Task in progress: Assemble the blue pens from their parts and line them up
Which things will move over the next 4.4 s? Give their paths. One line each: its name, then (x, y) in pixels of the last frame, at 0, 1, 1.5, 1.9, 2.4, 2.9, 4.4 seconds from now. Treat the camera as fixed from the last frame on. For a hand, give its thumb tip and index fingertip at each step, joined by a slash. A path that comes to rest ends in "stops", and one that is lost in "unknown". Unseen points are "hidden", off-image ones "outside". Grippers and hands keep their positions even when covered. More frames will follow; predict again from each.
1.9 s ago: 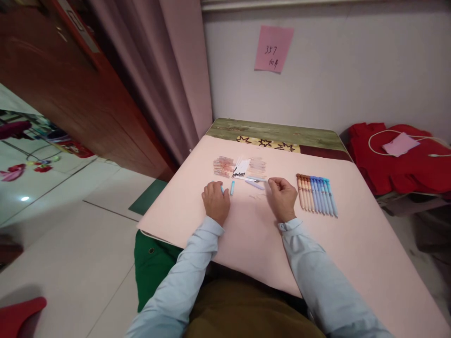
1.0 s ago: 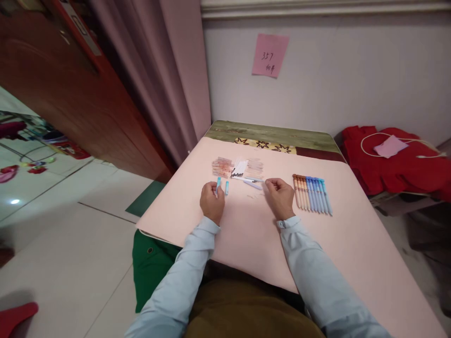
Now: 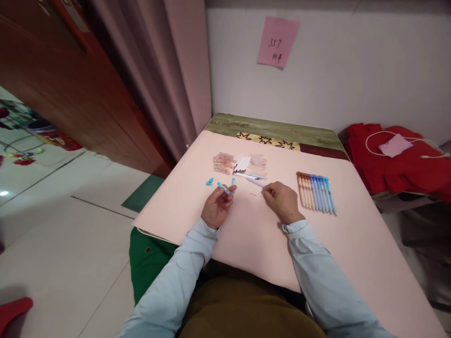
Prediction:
short turquoise pen section: (225, 188) (233, 191) (235, 192) (234, 191) (231, 191) (233, 192) (250, 194)
left hand: (224, 188)/(226, 188) (237, 193)/(236, 192) (238, 195)/(238, 193) (236, 193)/(238, 194) (226, 189)/(229, 188) (235, 194)/(235, 193) (245, 204)/(246, 193)
right hand: (266, 192)/(265, 193) (251, 198)/(251, 199) (247, 199)/(250, 196) (248, 200)/(249, 192) (260, 188)/(260, 190) (276, 179)/(274, 182) (258, 189)/(259, 192)

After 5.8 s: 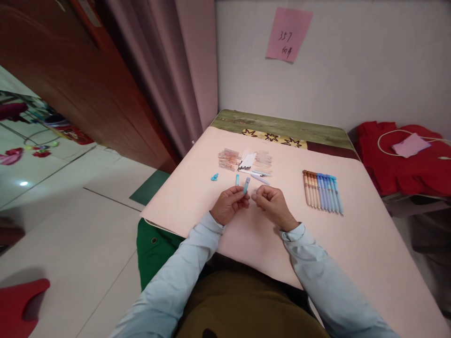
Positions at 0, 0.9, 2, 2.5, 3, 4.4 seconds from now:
short turquoise pen section: (247, 185) (255, 190) (251, 194) (246, 192) (250, 192) (228, 178)
left hand: (246, 193)/(247, 193) (244, 190)/(250, 192) (251, 199)/(249, 193) (250, 196)/(245, 190) (252, 197)/(248, 194) (228, 184)/(230, 179)
right hand: (251, 196)/(258, 201) (261, 186)/(260, 188) (251, 198)/(249, 196) (253, 193)/(252, 192) (257, 188)/(259, 188) (271, 187)/(270, 187)

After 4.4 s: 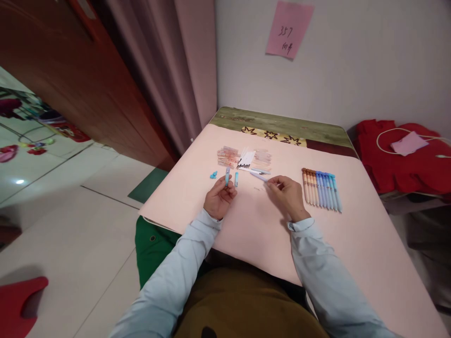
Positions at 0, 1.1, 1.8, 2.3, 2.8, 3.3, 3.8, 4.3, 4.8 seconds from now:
short turquoise pen section: (227, 176) (227, 183) (228, 184) (228, 183) (229, 183) (230, 183) (229, 183) (231, 182) (233, 183)
pale blue pen barrel: (259, 173) (259, 173) (259, 173) (257, 171) (262, 168) (259, 176) (264, 179) (270, 178) (259, 191)
white pen refill: (247, 170) (247, 170) (247, 170) (247, 170) (247, 170) (247, 170) (250, 171) (253, 171) (241, 182)
right hand: (270, 184)/(269, 185) (275, 178)/(273, 177) (264, 175)/(265, 175) (264, 175)/(263, 175) (263, 172)/(261, 167) (257, 175)/(258, 178) (260, 173)/(259, 172) (262, 174)/(263, 176) (248, 188)/(249, 191)

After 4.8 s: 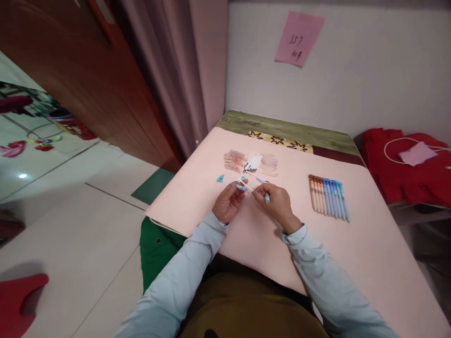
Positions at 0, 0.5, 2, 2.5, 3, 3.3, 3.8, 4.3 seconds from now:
short turquoise pen section: (241, 187) (232, 182) (241, 188) (239, 186) (237, 184) (235, 184) (235, 184) (228, 180)
pale blue pen barrel: (267, 196) (263, 187) (255, 189) (271, 191) (267, 192) (262, 192) (260, 190) (251, 191)
left hand: (236, 184)/(240, 184) (226, 181)/(230, 177) (235, 184)/(238, 184) (234, 182)/(237, 183) (237, 183)/(238, 183) (240, 185)/(239, 185) (240, 185)/(238, 183) (239, 184)/(242, 184)
right hand: (255, 193)/(256, 196) (266, 196)/(265, 198) (257, 195)/(257, 193) (266, 192)/(264, 191) (263, 194)/(262, 194) (260, 193)/(259, 194) (259, 193)/(257, 191) (252, 194)/(255, 194)

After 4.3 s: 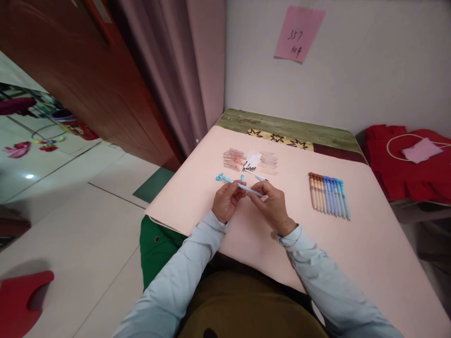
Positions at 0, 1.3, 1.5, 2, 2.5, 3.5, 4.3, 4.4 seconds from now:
short turquoise pen section: (227, 178) (228, 179) (228, 179) (229, 179) (236, 181) (262, 172) (240, 186) (238, 186)
pale blue pen barrel: (249, 190) (244, 188) (244, 188) (246, 190) (254, 194) (265, 186) (252, 193) (250, 195)
left hand: (237, 183)/(240, 183) (240, 183)/(242, 184) (240, 184)/(242, 184) (241, 184)/(242, 185) (247, 186)/(247, 187) (221, 178)/(218, 177) (229, 182)/(226, 177) (229, 181)/(227, 177)
right hand: (250, 193)/(253, 192) (250, 191)/(252, 197) (249, 191)/(250, 195) (248, 193)/(251, 195) (252, 195)/(253, 194) (266, 194)/(266, 194) (259, 200)/(256, 199) (258, 202)/(255, 200)

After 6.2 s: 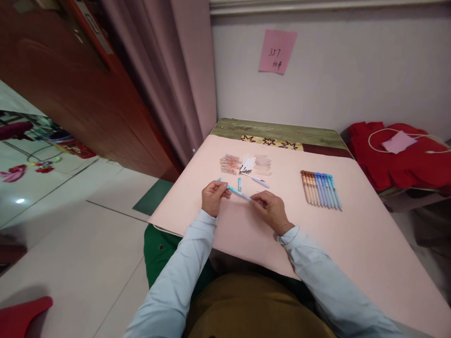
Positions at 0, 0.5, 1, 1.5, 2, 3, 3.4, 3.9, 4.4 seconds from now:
short turquoise pen section: (233, 190) (231, 190) (281, 165) (340, 182) (336, 183) stops
pale blue pen barrel: (245, 197) (244, 198) (288, 182) (344, 193) (339, 196) stops
turquoise pen cap: (227, 186) (226, 186) (279, 159) (339, 175) (335, 175) stops
left hand: (227, 184)/(227, 186) (225, 183)/(224, 184) (209, 177)/(222, 181) (210, 176)/(222, 180) (213, 176)/(222, 180) (213, 177)/(223, 181) (226, 179)/(227, 181) (235, 182)/(234, 179) (242, 187)/(238, 187)
right hand: (254, 201)/(252, 201) (252, 202)/(250, 202) (294, 190)/(292, 187) (350, 196)/(350, 198) (345, 196)/(346, 198) (282, 175)/(280, 174) (275, 178)/(272, 178) (274, 176)/(272, 177) (264, 184)/(265, 183)

